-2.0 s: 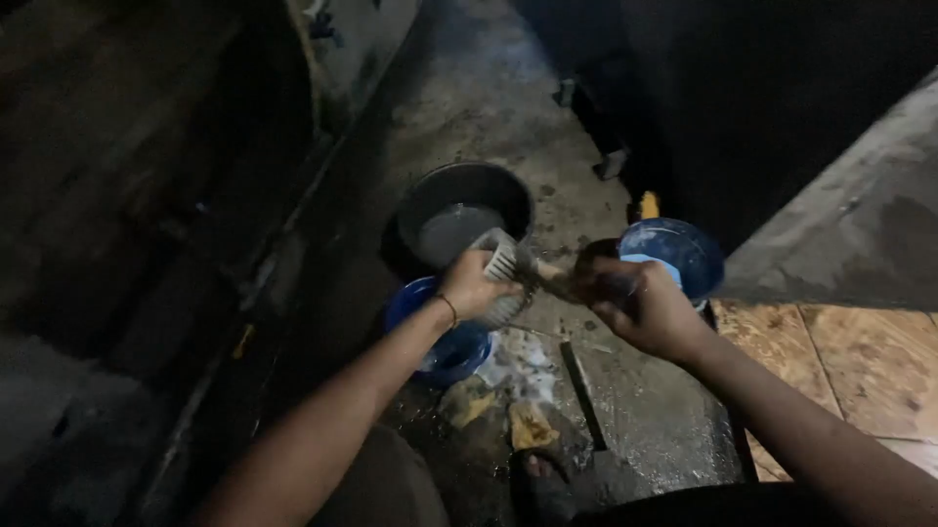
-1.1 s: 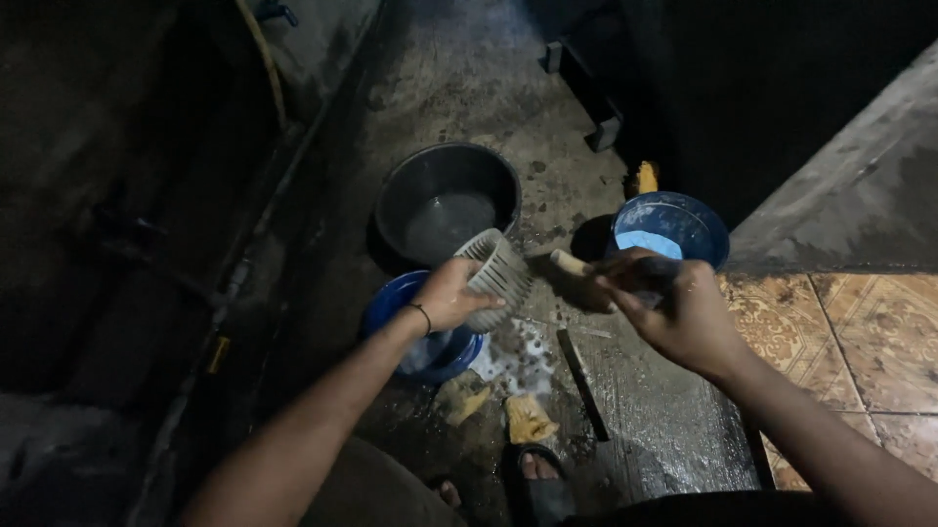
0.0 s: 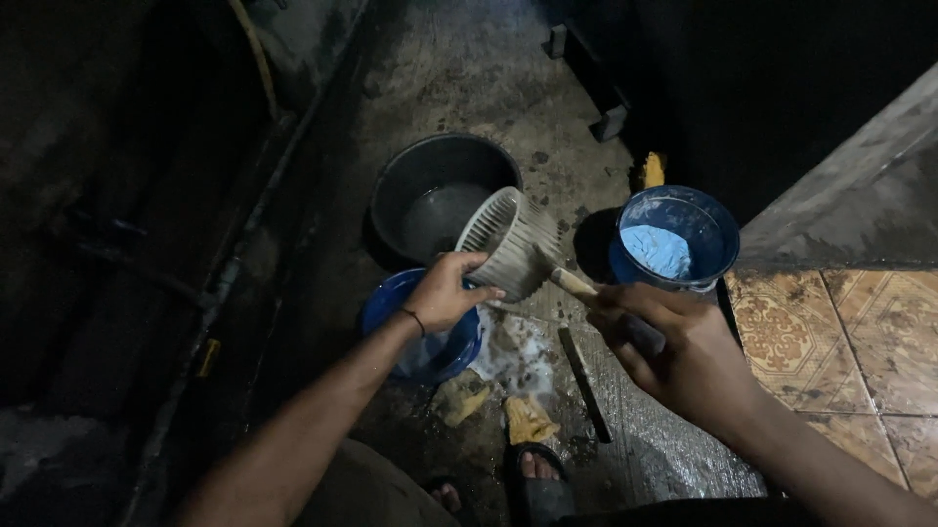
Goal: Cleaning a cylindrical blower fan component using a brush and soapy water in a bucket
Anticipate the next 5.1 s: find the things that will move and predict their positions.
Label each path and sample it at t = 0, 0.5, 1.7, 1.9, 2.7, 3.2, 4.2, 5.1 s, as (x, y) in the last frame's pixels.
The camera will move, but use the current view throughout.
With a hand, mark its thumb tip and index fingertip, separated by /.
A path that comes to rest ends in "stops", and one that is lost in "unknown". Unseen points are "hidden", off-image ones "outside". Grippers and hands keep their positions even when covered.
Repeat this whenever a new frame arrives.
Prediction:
white cylindrical blower fan wheel: (507, 244) (526, 239) (502, 229) (500, 231) (488, 214) (515, 222) (492, 252) (586, 270)
wide wooden-handled paintbrush: (588, 296) (575, 289) (566, 295) (567, 297) (600, 294) (571, 304) (639, 265) (656, 282)
left hand: (506, 292)/(504, 273) (512, 289)/(521, 267) (508, 283)/(488, 245) (500, 282)/(488, 249) (491, 270)/(485, 251) (512, 287)/(513, 266) (500, 293)/(496, 260) (552, 315)/(540, 334)
right hand: (610, 343)/(600, 299) (592, 342)/(586, 302) (582, 362)/(566, 317) (570, 357)/(570, 324) (598, 348)/(611, 318) (594, 350)/(590, 337) (635, 289)/(640, 304) (650, 257)/(663, 272)

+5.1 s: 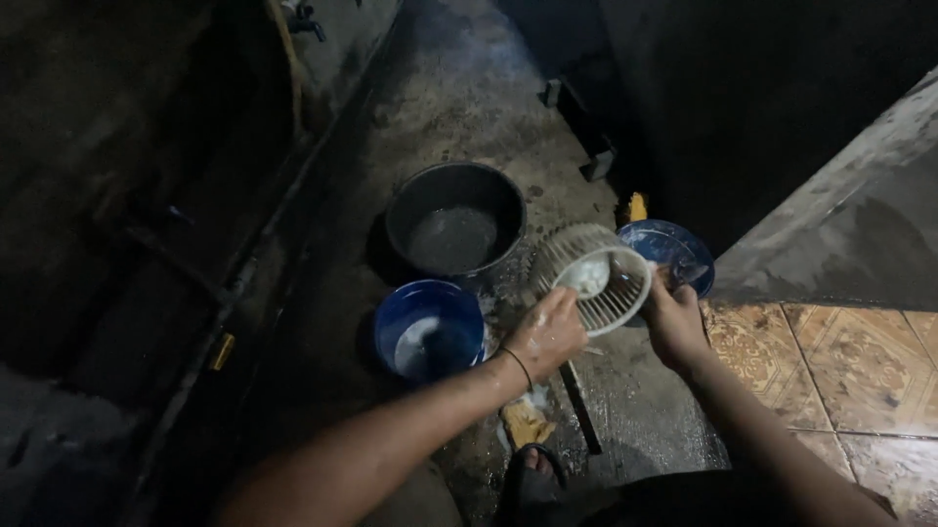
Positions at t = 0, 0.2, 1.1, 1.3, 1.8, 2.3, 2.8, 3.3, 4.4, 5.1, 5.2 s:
white cylindrical blower fan wheel: (592, 278) (575, 263) (584, 260) (557, 266) (507, 264) (512, 256) (545, 266) (547, 276) (553, 276) (543, 267) (547, 270)
wide wooden-handled paintbrush: (652, 290) (617, 306) (602, 325) (585, 324) (604, 312) (617, 303) (596, 300) (596, 310) (605, 322) stops
left hand: (560, 319)/(550, 335) (549, 291)/(539, 317) (590, 334)/(583, 230) (563, 300)/(522, 207) (509, 267)/(479, 214) (525, 279)/(493, 213) (556, 295)/(523, 223) (553, 307)/(536, 235) (555, 312)/(535, 233) (546, 300)/(517, 225) (551, 305)/(523, 226)
right hand: (649, 266)/(657, 284) (616, 281)/(613, 284) (603, 276)/(613, 286) (592, 281)/(600, 284) (588, 317)/(595, 302) (657, 268)/(655, 287) (652, 271)/(652, 294) (594, 294)/(590, 292) (594, 305)/(591, 303) (627, 298)/(620, 304) (629, 297)/(620, 301)

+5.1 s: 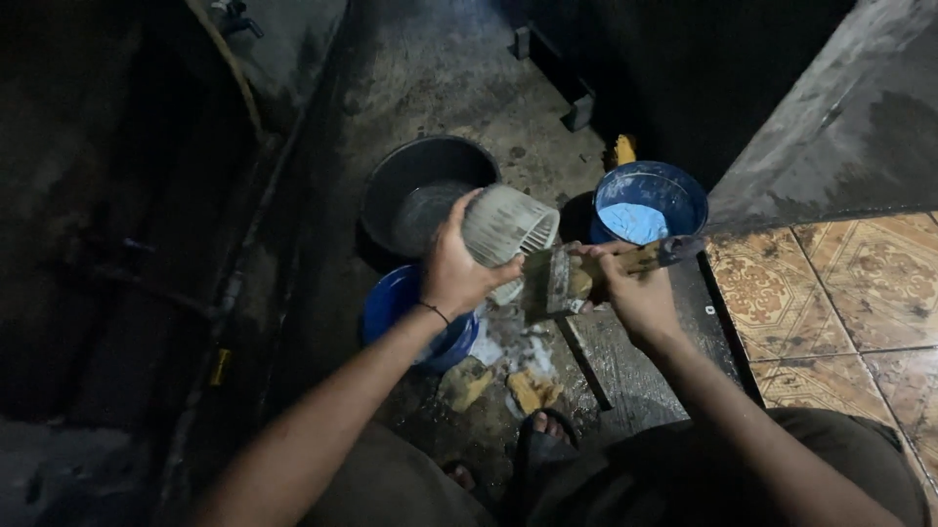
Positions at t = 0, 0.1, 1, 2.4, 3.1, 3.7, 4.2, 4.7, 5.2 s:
white cylindrical blower fan wheel: (509, 234) (512, 237) (508, 252) (464, 204) (483, 192) (507, 191) (489, 198) (478, 211) (488, 212)
wide wooden-handled paintbrush: (585, 274) (587, 273) (590, 298) (606, 251) (691, 212) (702, 217) (753, 192) (718, 198) (699, 222)
left hand: (516, 267)/(475, 195) (520, 272)/(480, 195) (516, 278)/(484, 204) (471, 221)/(427, 160) (454, 225)/(408, 140) (447, 215)/(433, 148) (467, 248)/(423, 157) (485, 277)/(411, 186) (505, 275)/(422, 186)
right hand: (604, 252)/(599, 258) (606, 250)/(598, 255) (572, 297)/(577, 292) (605, 268)/(590, 237) (682, 234)/(680, 212) (686, 237)/(693, 226) (738, 212)/(761, 202) (704, 206)/(717, 186) (674, 212)/(686, 196)

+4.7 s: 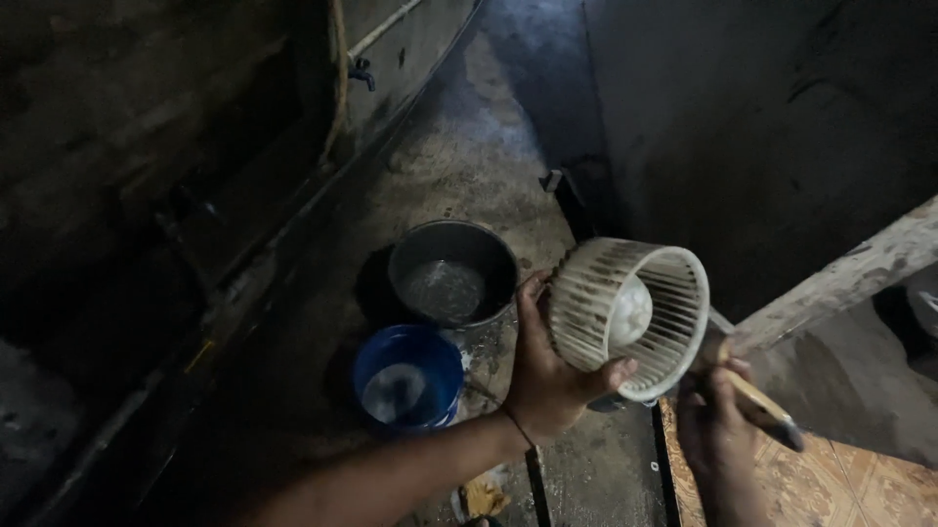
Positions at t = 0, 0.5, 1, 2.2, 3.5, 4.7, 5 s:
white cylindrical blower fan wheel: (627, 316) (625, 319) (621, 302) (643, 325) (625, 323) (444, 254) (437, 260)
wide wooden-handled paintbrush: (728, 369) (712, 382) (726, 355) (741, 368) (723, 362) hidden hidden
left hand: (630, 367)/(561, 276) (636, 371)/(564, 278) (623, 368)/(556, 265) (602, 355)/(574, 271) (596, 338)/(567, 280) (450, 258)/(399, 230) (439, 270)/(395, 233)
right hand: (718, 371)/(729, 359) (695, 367)/(705, 358) (741, 363)/(749, 347) (761, 362)/(746, 360) (743, 352)/(718, 337) (422, 345)/(427, 345) (411, 369)/(418, 362)

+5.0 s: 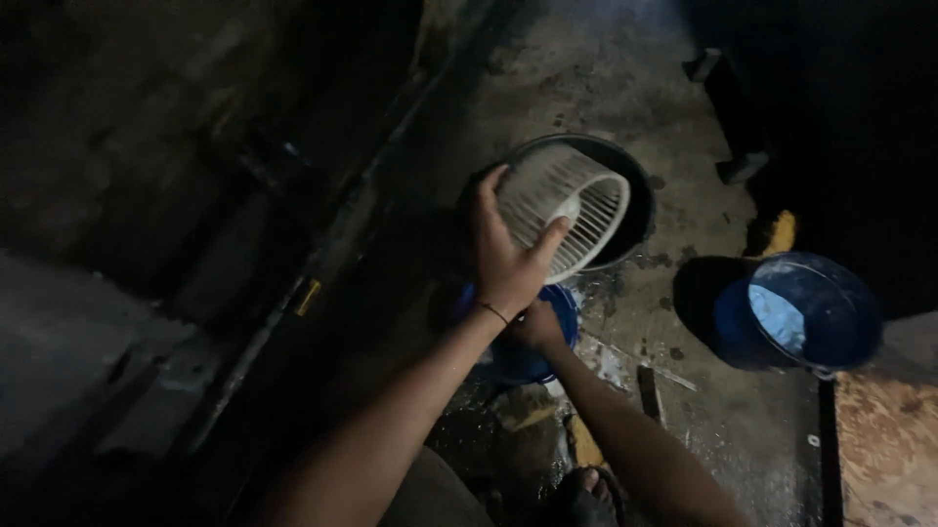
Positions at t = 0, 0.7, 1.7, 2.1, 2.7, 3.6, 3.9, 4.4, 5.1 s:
white cylindrical blower fan wheel: (563, 208) (616, 208) (638, 251) (642, 253) (703, 265) (725, 271) (750, 278) (778, 290) (785, 292)
wide wooden-handled paintbrush: hidden (864, 298) (876, 340) (861, 344) (867, 331) (891, 323) (917, 322) outside (927, 333)
left hand: (566, 222)/(507, 171) (581, 205)/(591, 213) (608, 253)/(608, 251) (606, 249)/(597, 248) (654, 255)/(649, 214) (703, 271)/(680, 192) (719, 285)/(700, 194) (728, 290)/(714, 200) (714, 282)/(711, 200)
right hand: (521, 312)/(528, 304) outside (908, 342)/(900, 344) (899, 345)/(899, 344) (932, 340)/(926, 343) outside outside outside outside

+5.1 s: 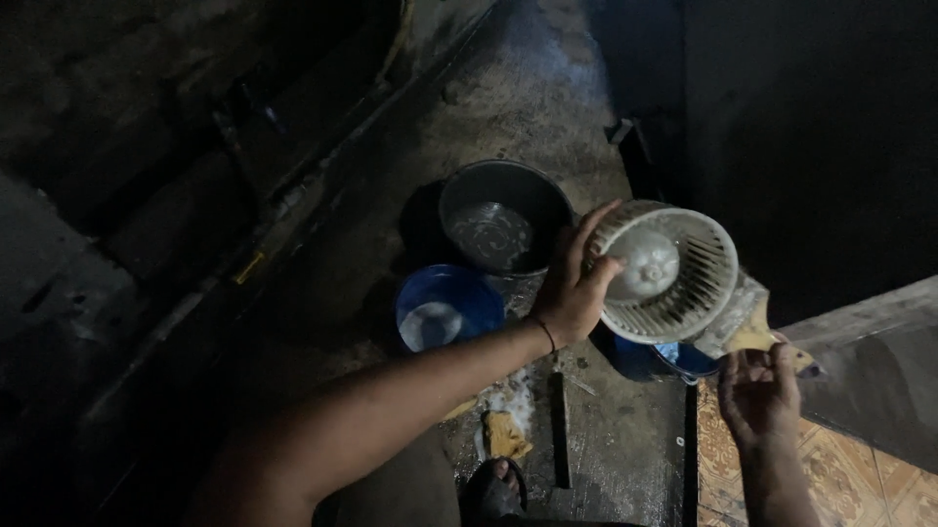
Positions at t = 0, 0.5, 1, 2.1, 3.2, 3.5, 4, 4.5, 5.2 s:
white cylindrical blower fan wheel: (661, 272) (663, 280) (667, 279) (688, 290) (695, 286) (673, 263) (666, 259) (676, 279) (657, 307)
wide wooden-handled paintbrush: (749, 328) (736, 330) (749, 331) (772, 348) (753, 335) (759, 334) (741, 318) (695, 352) (684, 375)
left hand: (615, 260)/(617, 204) (618, 266)/(622, 211) (611, 258)/(631, 215) (641, 276)/(648, 215) (662, 307)/(663, 220) (632, 274)/(645, 198) (624, 260)/(633, 187) (632, 275)/(653, 203) (635, 305)/(671, 249)
right hand: (777, 341)/(762, 337) (758, 340)/(741, 341) (770, 345)/(761, 337) (794, 352)/(773, 318) (768, 348)/(765, 340) (788, 355)/(778, 336) (865, 398)/(780, 330) (702, 400)/(686, 366) (647, 381)/(644, 371)

